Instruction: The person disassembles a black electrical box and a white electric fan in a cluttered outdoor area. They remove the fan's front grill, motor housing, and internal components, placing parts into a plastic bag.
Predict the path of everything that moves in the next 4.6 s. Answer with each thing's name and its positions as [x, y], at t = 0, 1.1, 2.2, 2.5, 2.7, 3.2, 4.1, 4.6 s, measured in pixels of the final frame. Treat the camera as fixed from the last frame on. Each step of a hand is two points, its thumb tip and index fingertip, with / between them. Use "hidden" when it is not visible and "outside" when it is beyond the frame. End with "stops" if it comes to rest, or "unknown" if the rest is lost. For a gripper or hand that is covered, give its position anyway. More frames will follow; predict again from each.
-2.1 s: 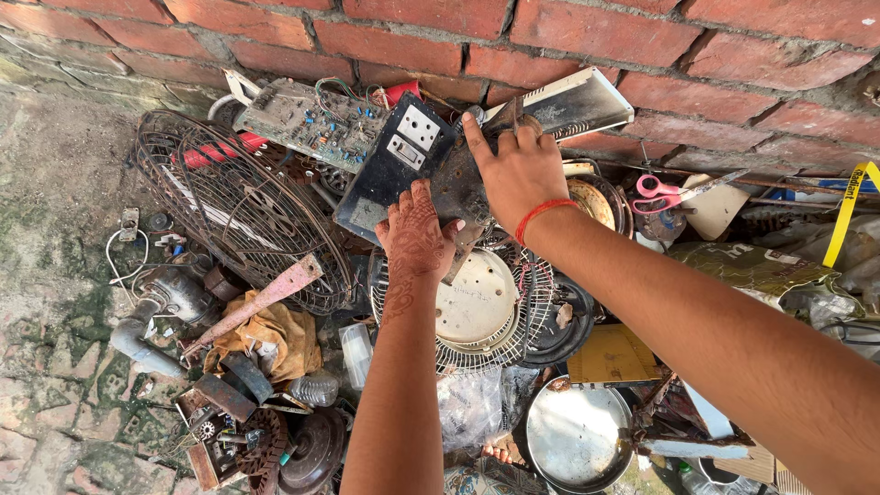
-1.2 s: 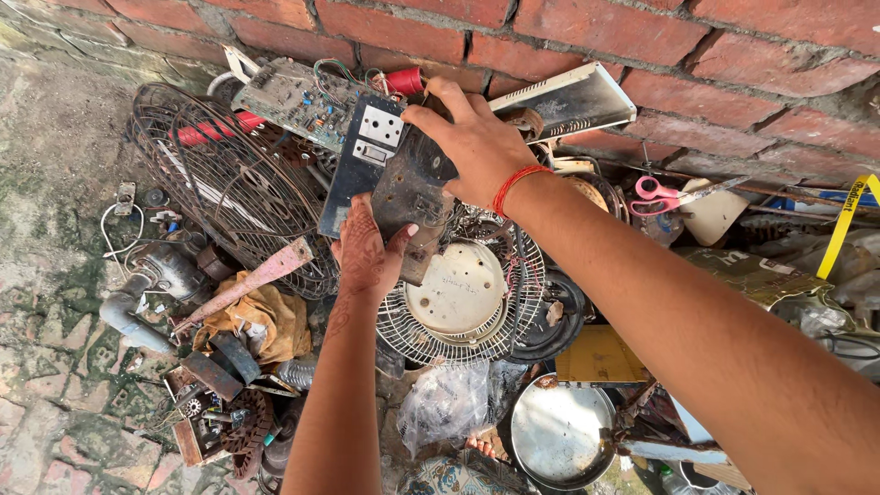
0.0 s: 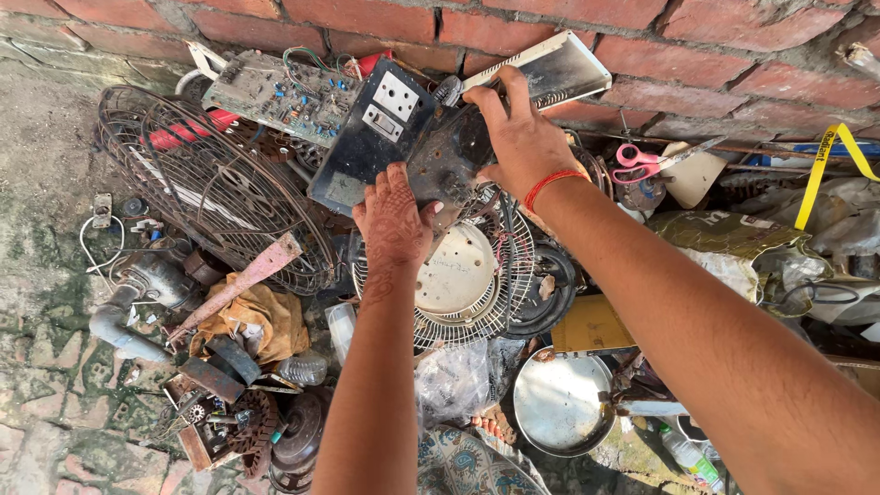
black electrical socket box with rusty plate: [401, 151] [396, 147] [401, 149] [397, 147] [398, 147] [405, 145] [372, 145] [372, 146]
left hand: [439, 208]/[398, 165] [449, 204]/[402, 164] [447, 200]/[403, 163] [446, 197]/[402, 159] [444, 199]/[401, 160] [427, 205]/[387, 161] [434, 241]/[370, 148] [418, 239]/[370, 156]
right hand: [486, 180]/[473, 97] [483, 172]/[472, 91] [485, 166]/[470, 85] [488, 165]/[469, 86] [489, 162]/[465, 83] [478, 151]/[453, 66] [410, 148]/[411, 124] [408, 166]/[414, 143]

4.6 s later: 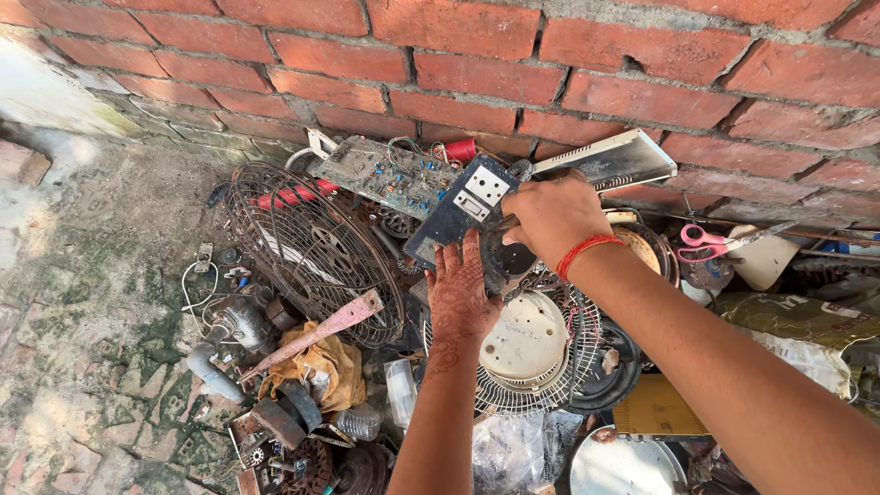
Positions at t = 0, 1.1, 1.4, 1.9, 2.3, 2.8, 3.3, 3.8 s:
black electrical socket box with rusty plate: [474, 220] [490, 222] [493, 222] [491, 225] [490, 224] [491, 223] stops
left hand: [501, 304]/[467, 228] [515, 299]/[476, 238] [508, 300]/[476, 240] [520, 299]/[474, 245] [518, 310]/[469, 247] [506, 310]/[471, 242] [501, 304]/[468, 242] [498, 306]/[464, 246]
right hand: [509, 240]/[515, 222] [553, 262]/[546, 241] [554, 266]/[548, 244] [551, 267]/[545, 245] [550, 269]/[546, 245] [554, 268]/[551, 243] [571, 254]/[562, 241] [571, 308]/[593, 239]

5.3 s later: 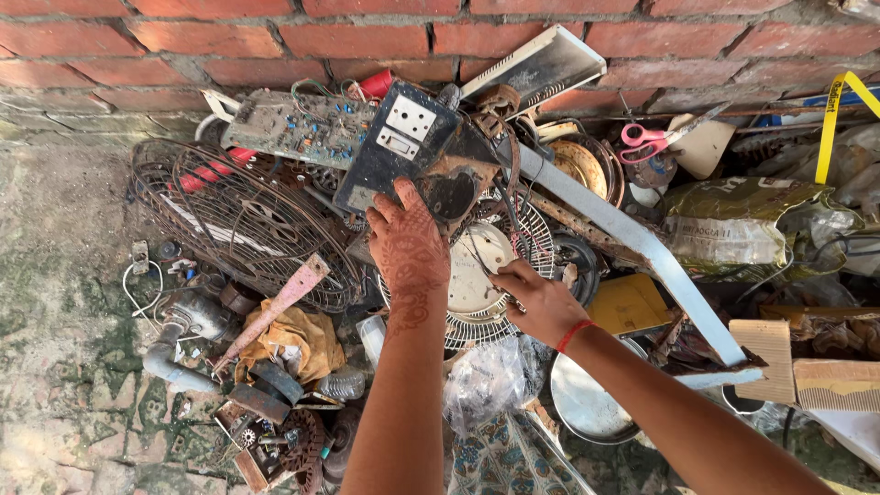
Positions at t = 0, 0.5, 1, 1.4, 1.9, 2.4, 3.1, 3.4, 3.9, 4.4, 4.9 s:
small dark part with wires: [503, 279] [516, 281] [503, 291] [502, 293] [502, 275] [499, 270] [530, 201] hidden hidden hidden hidden
left hand: [435, 230]/[397, 181] [432, 230]/[400, 177] [432, 227]/[397, 176] [431, 223]/[399, 179] [430, 229]/[402, 180] [432, 228]/[400, 177] [438, 228]/[401, 178] [435, 226]/[401, 177] [441, 226]/[400, 179] [460, 245]/[411, 180] [457, 244]/[413, 179]
right hand: [513, 304]/[497, 281] [501, 293]/[512, 273] [483, 305]/[513, 283] [486, 311]/[505, 287] [498, 299]/[490, 274] [506, 291]/[481, 278] [507, 249]/[536, 221] [538, 135]/[527, 119] [467, 190]/[477, 162] [479, 193]/[489, 163] [484, 194]/[491, 164]

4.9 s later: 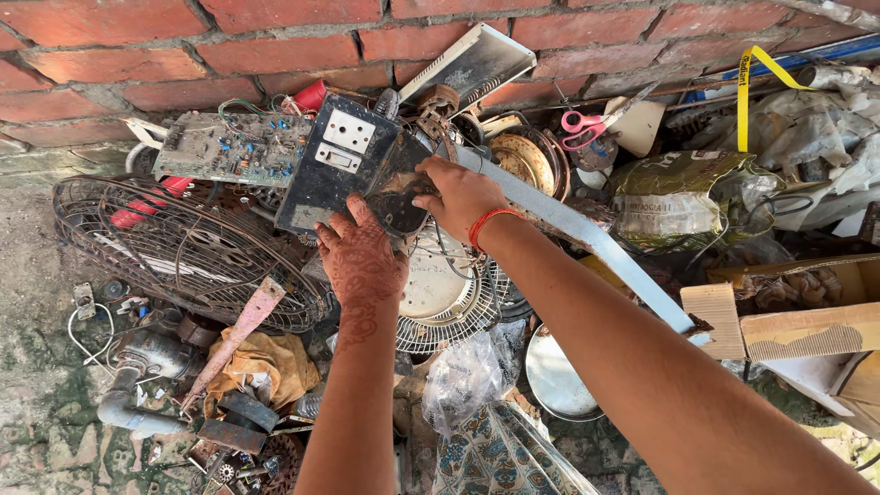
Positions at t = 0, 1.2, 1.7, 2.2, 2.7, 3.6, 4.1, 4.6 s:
left hand: [402, 255]/[346, 196] [397, 254]/[360, 192] [405, 256]/[360, 188] [407, 257]/[358, 196] [409, 257]/[357, 196] [391, 261]/[342, 188] [396, 262]/[352, 213] [407, 267]/[368, 196]
right hand: [419, 202]/[424, 171] [423, 201]/[440, 168] [423, 201]/[443, 171] [425, 205]/[444, 168] [426, 209]/[438, 181] [384, 240]/[410, 227] [392, 243]/[415, 229] [416, 229]/[430, 208]

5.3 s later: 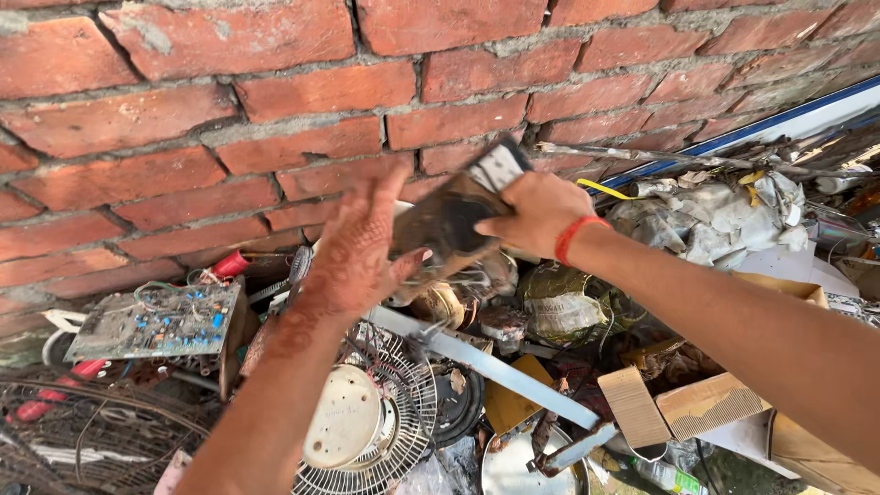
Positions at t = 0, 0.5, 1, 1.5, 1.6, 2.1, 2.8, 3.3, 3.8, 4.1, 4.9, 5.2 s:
black electrical socket box with rusty plate: [454, 220] [544, 263] [543, 290] stops
rusty metal ring: hidden [333, 310] [333, 310] [333, 310] [333, 310] [335, 311] [328, 320] [305, 309] [377, 270] [517, 263] [521, 256] [521, 256]
rusty slotted motor stator: hidden [274, 343] [274, 343] [274, 343] [274, 343] [274, 343] [274, 343] [274, 343] [274, 343] [274, 343] [289, 334] [292, 344]
light blue bent metal bar: [488, 366] [488, 366] [488, 366] [488, 366] [488, 366] [393, 318] [483, 349] [483, 351] [473, 357] [473, 357] [353, 303] [353, 304]
left hand: [423, 259]/[399, 164] [472, 336]/[444, 292] [472, 344]/[445, 294] [460, 335]/[440, 309] [432, 293]/[419, 281] [346, 309]/[330, 324] [364, 311]/[333, 298] [288, 289]/[278, 304] [307, 263]/[314, 275] [423, 294]/[401, 282] [290, 342]/[277, 336] [290, 364]/[272, 344]
right hand: [482, 231]/[515, 227] [556, 267]/[588, 279] [541, 219]/[553, 204] [503, 290]/[494, 264] [472, 309]/[466, 277] [425, 338]/[391, 289] [413, 324]/[387, 289] [417, 337]/[389, 288] [412, 260]/[410, 263] [552, 248]/[555, 260] [372, 315]/[392, 285] [368, 319]/[406, 310]

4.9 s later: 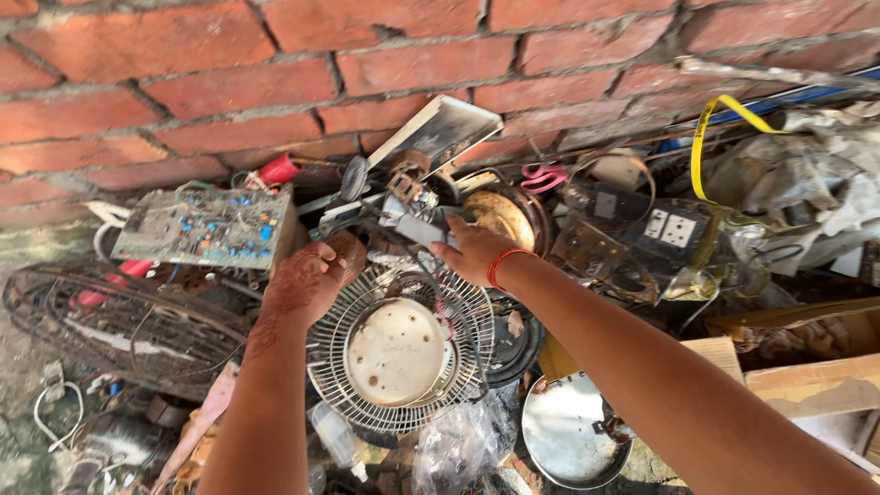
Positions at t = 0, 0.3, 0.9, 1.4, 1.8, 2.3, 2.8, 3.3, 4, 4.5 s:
rusty slotted motor stator: [340, 256] [341, 267] [342, 261] [345, 261] [334, 277] [321, 273] [399, 299] [403, 318] [365, 340] [366, 339]
light blue bent metal bar: [424, 232] [422, 234] [413, 229] [519, 274] [521, 282] [490, 295] [387, 340] stops
left hand: [341, 265]/[327, 256] [339, 288]/[320, 264] [362, 286]/[345, 255] [366, 284]/[340, 253] [362, 303]/[332, 270] [340, 319]/[320, 271] [385, 341]/[398, 312] [387, 350]/[396, 331] [347, 377]/[357, 352] [379, 383]/[368, 350]
right hand: [437, 248]/[459, 215] [430, 252]/[472, 247] [428, 250]/[472, 247] [426, 251]/[471, 249] [423, 251]/[466, 251] [428, 256]/[451, 211] [449, 307]/[413, 288] [452, 361]/[428, 334] [404, 349]/[385, 344] [423, 292]/[412, 251]

